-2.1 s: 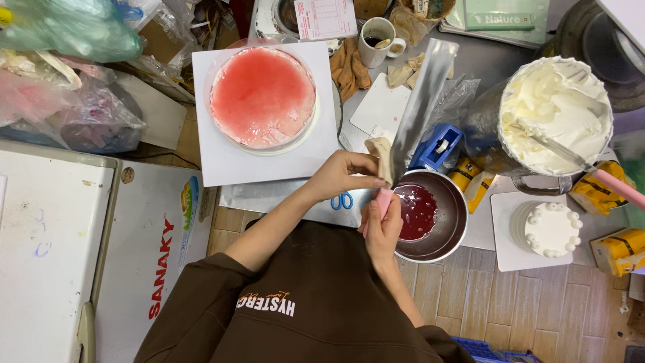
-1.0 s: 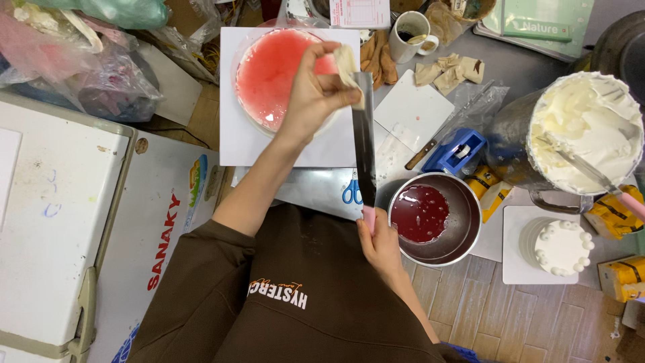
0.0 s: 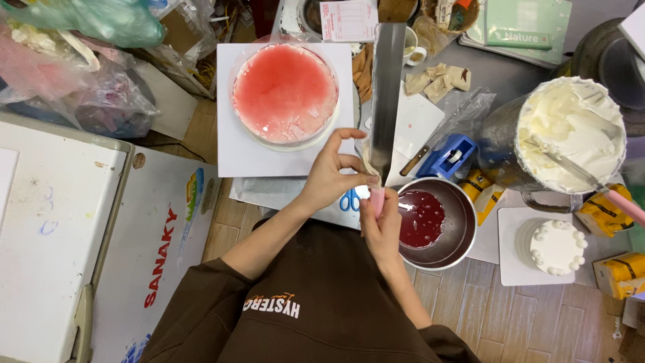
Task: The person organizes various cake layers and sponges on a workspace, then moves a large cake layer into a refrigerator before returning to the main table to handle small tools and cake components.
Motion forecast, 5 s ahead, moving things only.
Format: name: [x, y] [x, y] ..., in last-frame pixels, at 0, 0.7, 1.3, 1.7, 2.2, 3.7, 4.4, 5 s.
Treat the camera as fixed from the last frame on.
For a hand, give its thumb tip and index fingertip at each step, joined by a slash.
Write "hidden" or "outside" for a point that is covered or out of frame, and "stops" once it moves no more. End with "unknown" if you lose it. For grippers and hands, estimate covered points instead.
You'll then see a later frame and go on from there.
long palette knife with pink handle: [384, 121] [349, 207] [468, 206] [423, 182] [400, 142] stops
beige wiping cloth: [365, 156] [315, 56] [434, 102] [431, 87] stops
clear plastic piping bag: hidden hidden hidden hidden hidden [370, 177] [390, 98] [390, 98]
red-glazed cake on white board: [285, 94] [285, 94] [285, 94] [285, 94] [285, 94] [285, 94] [271, 100] [272, 102]
left hand: [371, 181]/[362, 138] [327, 78]/[308, 51] [421, 123]/[429, 96] [392, 162]/[393, 135] [314, 208]/[314, 199] [335, 237]/[337, 233] [302, 206]/[302, 200] [320, 217]/[326, 211]
right hand: [364, 200]/[373, 193] [369, 255]/[373, 243] [412, 249]/[412, 242] [400, 228]/[384, 219] [369, 182]/[389, 172] [372, 169]/[362, 168] [479, 190]/[503, 186] [581, 227]/[602, 228]

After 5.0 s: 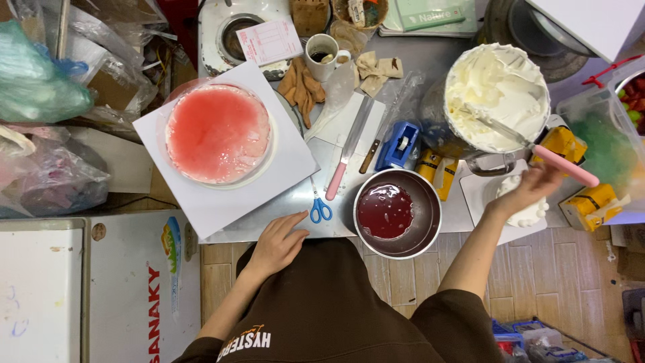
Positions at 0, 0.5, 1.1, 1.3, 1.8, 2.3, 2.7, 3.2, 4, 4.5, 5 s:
cream-smeared spatula with pink handle: [529, 145] [546, 90] [456, 106] [459, 84] [459, 84] [468, 69] [314, 155] [45, 305] outside outside outside
steel mixing bowl of whipped cream: [489, 102] [489, 102] [489, 102] [489, 102] [491, 114] [485, 130] [459, 150] [109, 359] outside outside outside
left hand: [301, 240]/[305, 232] [303, 245]/[307, 238] [305, 248]/[308, 242] [306, 249]/[310, 243] [308, 252]/[313, 244] [301, 274]/[303, 268] [301, 294]/[302, 289] outside outside outside outside
right hand: [538, 168]/[556, 162] [616, 72]/[604, 79] [445, 101]/[453, 97] [512, 146]/[542, 132] [520, 172]/[483, 177] [539, 178]/[504, 179] [575, 196]/[531, 191] [298, 320]/[305, 314] outside outside outside

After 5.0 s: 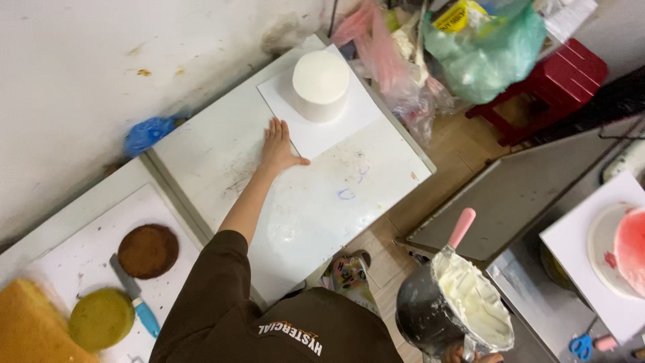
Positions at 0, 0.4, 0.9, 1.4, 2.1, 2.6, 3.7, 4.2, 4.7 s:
cream-smeared spatula with pink handle: [453, 242] [445, 209] [405, 124] [382, 109] [388, 110] [389, 114] [382, 114] [376, 114] [366, 100]
steel mixing bowl of whipped cream: [456, 306] [449, 274] [440, 174] [417, 146] [423, 145] [427, 144] [420, 144] [416, 146] [411, 147]
tall white frosted cake on board: [321, 88] [327, 71] [323, 77] stops
white board with two round sponges and a blue knife: [123, 280] [123, 280] [123, 280] [123, 280] [159, 251] [238, 165] [240, 150] [245, 149] [232, 152]
left hand: [310, 166]/[283, 121] [322, 151]/[291, 109] [293, 253]/[267, 227] [204, 312]/[184, 312] [202, 290]/[189, 292] [273, 205]/[262, 204] [227, 226]/[205, 220] [232, 226]/[212, 219] [313, 304]/[289, 293]
right hand: outside/[473, 357] [495, 336]/[452, 334] [487, 243]/[451, 251] [458, 204]/[434, 212] [460, 204]/[435, 212] [462, 203]/[437, 212] [457, 205]/[431, 212] [452, 204]/[427, 210] [424, 199]/[416, 208]

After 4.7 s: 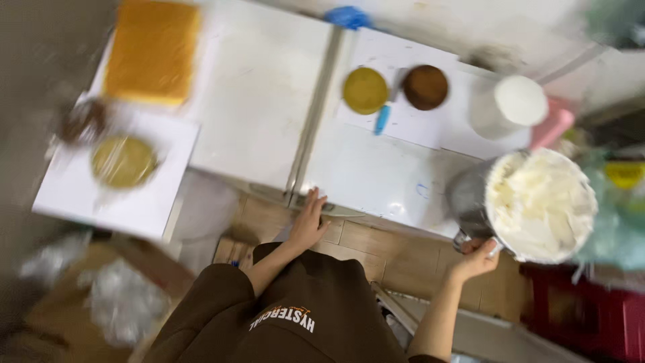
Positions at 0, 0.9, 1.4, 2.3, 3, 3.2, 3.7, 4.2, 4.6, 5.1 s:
cream-smeared spatula with pink handle: [541, 139] hidden hidden [530, 128] [531, 128] [531, 130] [536, 130] [530, 125] [525, 141] [519, 149]
steel mixing bowl of whipped cream: [526, 206] [460, 206] [483, 203] [510, 196] [527, 193] [525, 196] [528, 199] [513, 196] [504, 200] [500, 202]
white board with wrapped green sponge: [121, 164] [97, 165] [119, 183] [331, 209] [365, 195] [368, 189] [359, 196] stops
plastic-wrapped chocolate sponge: [84, 122] [52, 116] [86, 128] [208, 151] [208, 151] [208, 151] [208, 151] [203, 144] [229, 132] [400, 147]
left hand: [329, 222]/[325, 197] [115, 216]/[117, 210] [125, 233]/[126, 222] [286, 234]/[286, 226] [316, 234]/[318, 233] [318, 224]/[317, 223] [304, 217]/[277, 206] [192, 155]/[197, 159] [214, 143]/[215, 138] [382, 138]/[379, 133]
right hand: [497, 243]/[477, 246] [469, 230]/[451, 242] [483, 228]/[479, 237] [483, 224]/[473, 233] [483, 225]/[472, 241] [483, 225]/[471, 243] [484, 229]/[474, 244] [475, 230]/[461, 246] [468, 239]/[449, 253] [463, 238]/[442, 252]

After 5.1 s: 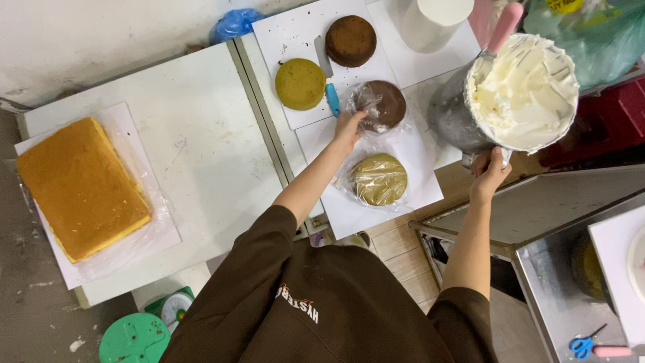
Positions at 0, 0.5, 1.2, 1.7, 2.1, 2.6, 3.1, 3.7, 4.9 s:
cream-smeared spatula with pink handle: [496, 44] [496, 47] hidden hidden hidden [498, 85] [524, 216] [505, 297] [401, 295]
steel mixing bowl of whipped cream: [509, 98] [498, 108] [453, 134] [442, 134] [457, 124] [515, 139] [530, 268] [486, 359] [467, 314]
plastic-wrapped chocolate sponge: [380, 106] [371, 92] stops
large rectangular sponge on white board: [84, 189] [84, 189] [75, 196] [90, 208] [164, 313] [189, 311] [284, 155] [403, 145] [383, 134]
left hand: [366, 111]/[357, 109] [229, 218]/[229, 211] [135, 249]/[136, 245] [142, 272]/[139, 258] outside outside [285, 285]/[290, 266] [343, 197]/[348, 198] unknown
right hand: [498, 147]/[488, 169] [502, 141]/[495, 150] [472, 149]/[465, 169] [448, 139]/[447, 160] [455, 145]/[459, 163] [545, 178]/[527, 200] [562, 321]/[521, 326] outside outside

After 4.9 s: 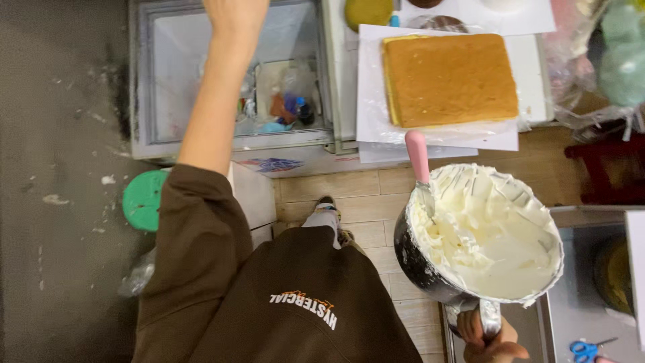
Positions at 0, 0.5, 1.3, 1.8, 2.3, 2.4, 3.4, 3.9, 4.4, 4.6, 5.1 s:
cream-smeared spatula with pink handle: [422, 176] [242, 116] [164, 27] [164, 44] [164, 44] [164, 44] hidden hidden hidden hidden hidden
steel mixing bowl of whipped cream: [479, 237] [341, 159] [219, 67] [212, 81] [212, 81] [212, 81] hidden hidden hidden hidden hidden
white board with wrapped green sponge: [418, 153] [418, 153] [418, 153] [418, 153] [418, 153] [418, 153] [418, 153] [418, 153] [418, 153] [418, 153] [393, 132]
large rectangular sponge on white board: [450, 80] [450, 80] [450, 80] [450, 80] [450, 80] [450, 80] [458, 58] [348, 58] [249, 17] outside outside
white chest freezer lid: hidden outside outside outside outside outside [225, 32] stops
right hand: [529, 353]/[478, 335] [399, 211]/[399, 226] [205, 63]/[208, 66] [222, 87]/[225, 91] [286, 104]/[282, 102] [295, 113]/[291, 108] [536, 107]/[529, 100] [450, 64]/[450, 55] [311, 79]/[311, 78] [320, 121]/[318, 120] [430, 144]/[426, 141]

